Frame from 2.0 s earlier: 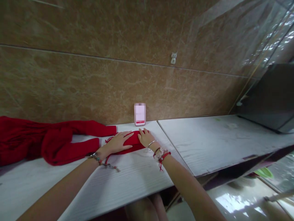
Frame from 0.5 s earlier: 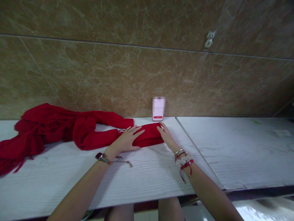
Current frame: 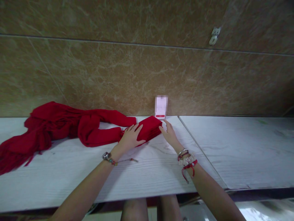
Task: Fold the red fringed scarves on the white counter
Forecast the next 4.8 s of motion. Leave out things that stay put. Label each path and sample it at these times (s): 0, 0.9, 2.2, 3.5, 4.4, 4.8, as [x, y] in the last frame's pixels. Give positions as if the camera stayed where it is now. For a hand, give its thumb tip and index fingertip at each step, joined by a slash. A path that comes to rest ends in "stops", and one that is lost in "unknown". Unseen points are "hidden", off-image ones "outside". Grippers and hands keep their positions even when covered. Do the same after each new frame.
red fringed scarf: [147, 129] [153, 141] [151, 130] [148, 130] stops
left hand: [144, 140]/[142, 125] [143, 142]/[150, 138] [143, 134]/[144, 121] [140, 131]/[137, 121] [140, 131]/[135, 121] [139, 130]/[134, 121]
right hand: [159, 127]/[161, 119] [155, 136]/[151, 130] [168, 127]/[166, 128] [169, 133]/[166, 130] [161, 132]/[158, 130] [167, 129]/[166, 128]

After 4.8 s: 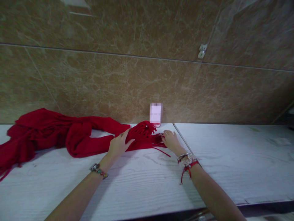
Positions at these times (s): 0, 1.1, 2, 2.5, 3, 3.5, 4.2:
right hand: [162, 137]/[160, 136] [155, 139]/[154, 134] [153, 139]/[153, 138] [157, 137]/[158, 137] [155, 139]/[156, 137] stops

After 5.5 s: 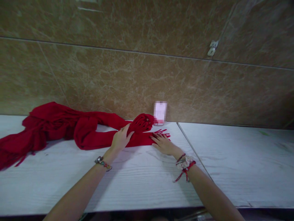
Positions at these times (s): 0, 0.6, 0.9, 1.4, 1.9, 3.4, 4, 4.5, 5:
red fringed scarf: [140, 133] [150, 135] [149, 138] [150, 137] [151, 137] [156, 138] [136, 139] [135, 139] [141, 139]
left hand: [131, 131]/[129, 124] [123, 128]/[124, 121] [126, 132]/[130, 126] [130, 140]/[133, 132] [132, 145]/[137, 134] [144, 142]/[146, 135] [96, 112]/[84, 104] [87, 129]/[84, 117] [131, 138]/[134, 132]
right hand: [152, 144]/[150, 137] [179, 136]/[179, 133] [166, 140]/[163, 134] [169, 136]/[167, 131] [170, 141]/[164, 136] [164, 141]/[160, 135] stops

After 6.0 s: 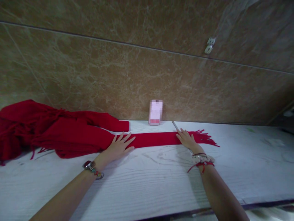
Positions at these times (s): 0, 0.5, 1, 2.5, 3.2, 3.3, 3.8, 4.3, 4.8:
red fringed scarf: [138, 141] [137, 141] [136, 141] [133, 141] [128, 141] stops
left hand: [133, 147]/[134, 138] [132, 147]/[133, 138] [131, 146]/[133, 138] [180, 129]/[180, 130] [179, 126]/[180, 124] [177, 127]/[178, 126] [175, 128]/[178, 128] [181, 124]/[178, 121] [181, 127]/[182, 127]
right hand: [176, 135]/[174, 130] [170, 140]/[166, 134] [189, 135]/[188, 129] [186, 135]/[181, 131] [190, 136]/[181, 133] [190, 137]/[180, 134] [189, 138]/[180, 136] [190, 136]/[184, 136] [186, 133]/[184, 133]

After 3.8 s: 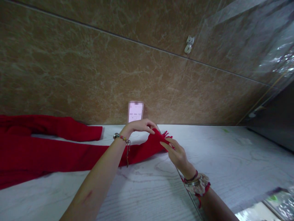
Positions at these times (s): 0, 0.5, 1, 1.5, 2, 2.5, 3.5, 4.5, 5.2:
left hand: [154, 134]/[157, 133] [159, 130]/[156, 126] [160, 132]/[161, 133] [162, 138]/[163, 134] [153, 138]/[153, 138] [147, 144]/[144, 136] [150, 160]/[152, 147] [152, 158]/[159, 156] [153, 164]/[157, 155]
right hand: [169, 145]/[159, 143] [169, 144]/[163, 144] [165, 140]/[164, 139] [168, 139]/[167, 139] [169, 137]/[170, 137] [165, 144]/[163, 141] [167, 145]/[163, 143] [166, 153]/[161, 153] [166, 145]/[160, 140]

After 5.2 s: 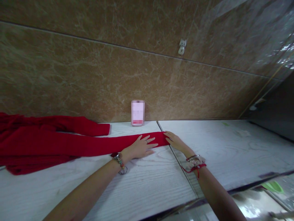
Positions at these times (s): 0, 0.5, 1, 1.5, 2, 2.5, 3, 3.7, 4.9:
red fringed scarf: [96, 146] [97, 146] [97, 146] [97, 146] [97, 146] [98, 146] [89, 146] [84, 146] [97, 147]
left hand: [154, 153]/[158, 146] [155, 151]/[158, 145] [155, 151]/[158, 145] [155, 148]/[154, 139] [154, 147]/[153, 139] [147, 146]/[146, 140] [122, 151]/[124, 143] [109, 149]/[116, 142] [114, 141]/[113, 141]
right hand: [166, 138]/[161, 134] [166, 138]/[161, 133] [171, 137]/[165, 133] [164, 139]/[160, 134] [160, 140]/[155, 135] [170, 137]/[164, 131] [132, 143]/[130, 136] [124, 151]/[118, 145] [117, 149]/[117, 150]

